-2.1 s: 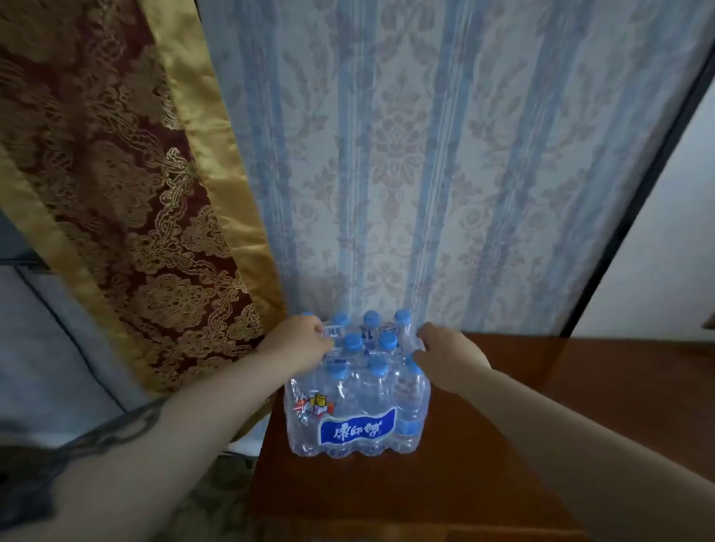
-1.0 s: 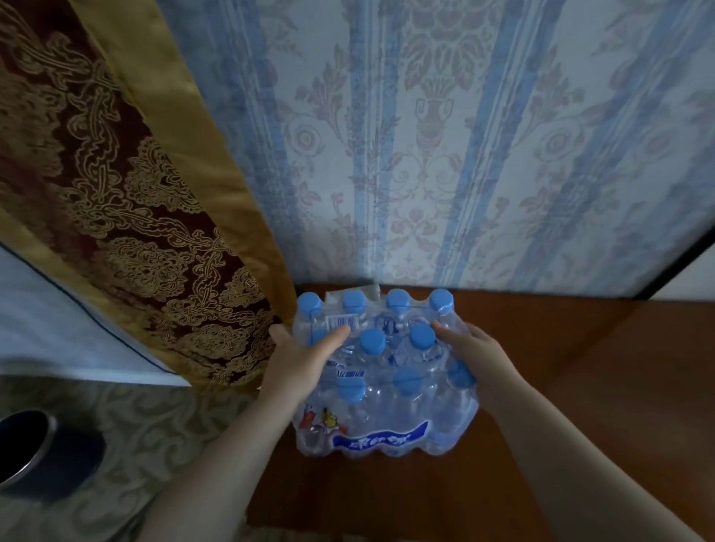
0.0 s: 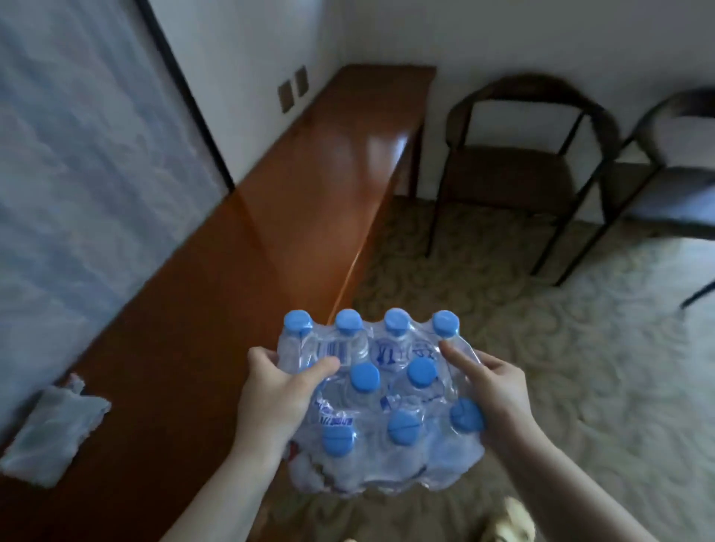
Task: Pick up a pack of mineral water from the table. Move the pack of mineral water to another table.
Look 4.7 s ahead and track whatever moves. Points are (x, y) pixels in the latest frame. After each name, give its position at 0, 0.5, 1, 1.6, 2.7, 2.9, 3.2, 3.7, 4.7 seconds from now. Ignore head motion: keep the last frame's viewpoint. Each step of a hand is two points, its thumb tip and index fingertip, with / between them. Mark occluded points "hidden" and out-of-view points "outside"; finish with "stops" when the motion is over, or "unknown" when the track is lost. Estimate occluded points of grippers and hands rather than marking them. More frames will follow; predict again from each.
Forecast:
shrink-wrapped pack of water bottles: (380, 402) outside outside outside outside outside outside outside outside
left hand: (337, 357)/(288, 358) outside outside outside outside outside outside outside outside
right hand: (436, 346)/(437, 352) outside outside outside outside outside outside outside outside

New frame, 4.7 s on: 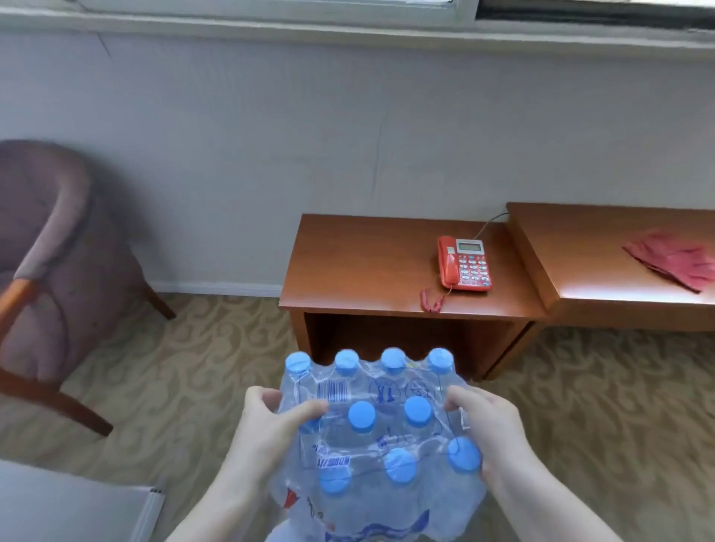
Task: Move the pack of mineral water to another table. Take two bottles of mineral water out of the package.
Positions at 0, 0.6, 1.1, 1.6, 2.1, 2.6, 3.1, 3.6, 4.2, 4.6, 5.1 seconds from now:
shrink-wrapped pack of water bottles: (378, 445) (340, 271) (355, 244) (345, 229) (344, 235) (347, 233) (347, 233) (347, 233) (347, 233) (347, 233) hidden
water bottle with blue cap: hidden hidden hidden hidden (341, 227) (341, 225) (340, 219) (332, 184) (347, 84) (409, 101) (574, 236)
water bottle with blue cap: hidden hidden hidden hidden (364, 233) (362, 231) (362, 226) (357, 200) (378, 98) (437, 130) (615, 287)
left hand: (331, 408)/(287, 396) (311, 235)/(287, 241) (329, 212)/(306, 224) (327, 210)/(308, 211) (325, 213)/(304, 217) (339, 224)/(344, 215) (345, 216)/(339, 211) (340, 179)/(327, 174) (365, 71)/(342, 68) (433, 91)/(411, 87) (632, 230)/(596, 212)
right hand: (446, 414)/(448, 412) (383, 256)/(378, 247) (388, 219)/(386, 221) (377, 215)/(380, 212) (379, 221)/(388, 220) (364, 222)/(358, 212) (356, 213)/(360, 206) (351, 186)/(360, 178) (372, 67)/(392, 71) (439, 96)/(457, 100) (633, 236)/(675, 255)

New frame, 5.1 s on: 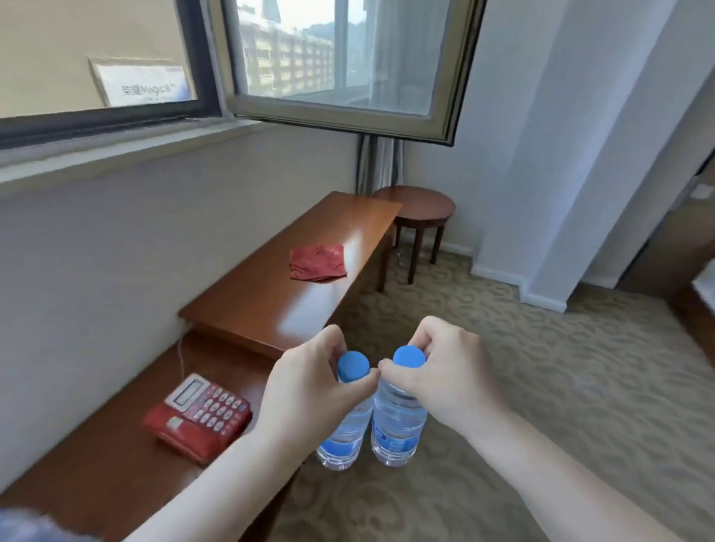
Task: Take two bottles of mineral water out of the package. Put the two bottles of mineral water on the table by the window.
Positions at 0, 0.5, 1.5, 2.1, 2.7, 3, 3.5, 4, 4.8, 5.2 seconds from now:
water bottle with blue cap: (346, 411) (599, 412) (582, 242) (528, 197) (491, 174) (459, 174) (414, 165) (377, 168) (335, 174) (325, 175)
water bottle with blue cap: (400, 407) (636, 420) (608, 250) (546, 201) (499, 178) (464, 174) (418, 164) (380, 165) (338, 176) (329, 177)
left hand: (382, 373)/(334, 369) (623, 378)/(573, 367) (588, 229)/(570, 226) (532, 190)/(521, 187) (489, 169)/(482, 169) (457, 169)/(452, 168) (409, 160)/(405, 161) (371, 164)/(367, 164) (329, 170)/(326, 169) (320, 170)/(316, 171)
right hand: (380, 370)/(417, 364) (620, 373)/(654, 375) (606, 225)/(622, 226) (543, 183)/(556, 182) (495, 167)/(501, 164) (460, 163)/(466, 161) (412, 153)/(416, 151) (376, 156)/(376, 154) (333, 167)/(334, 165) (324, 168)/(325, 166)

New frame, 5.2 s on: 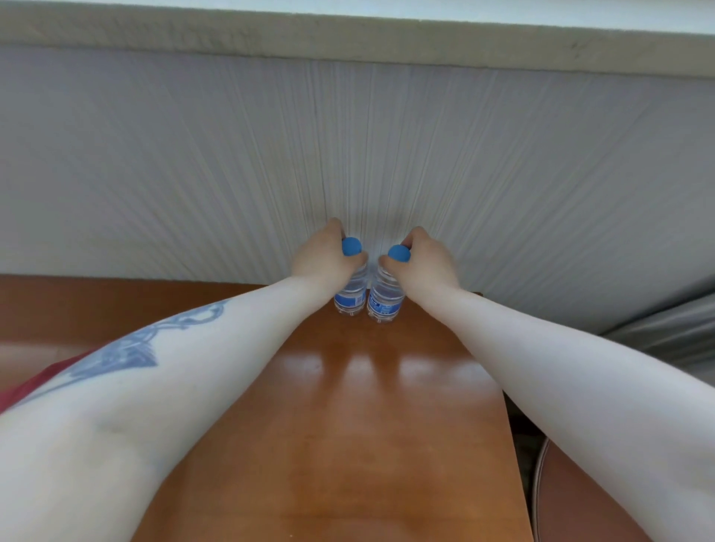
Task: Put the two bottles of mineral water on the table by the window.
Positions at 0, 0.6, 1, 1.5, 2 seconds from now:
left hand: (365, 251)/(343, 246) (365, 261)/(366, 241) (371, 257)/(359, 236) (366, 257)/(361, 233) (368, 265)/(355, 234)
right hand: (383, 254)/(404, 250) (388, 266)/(399, 249) stops

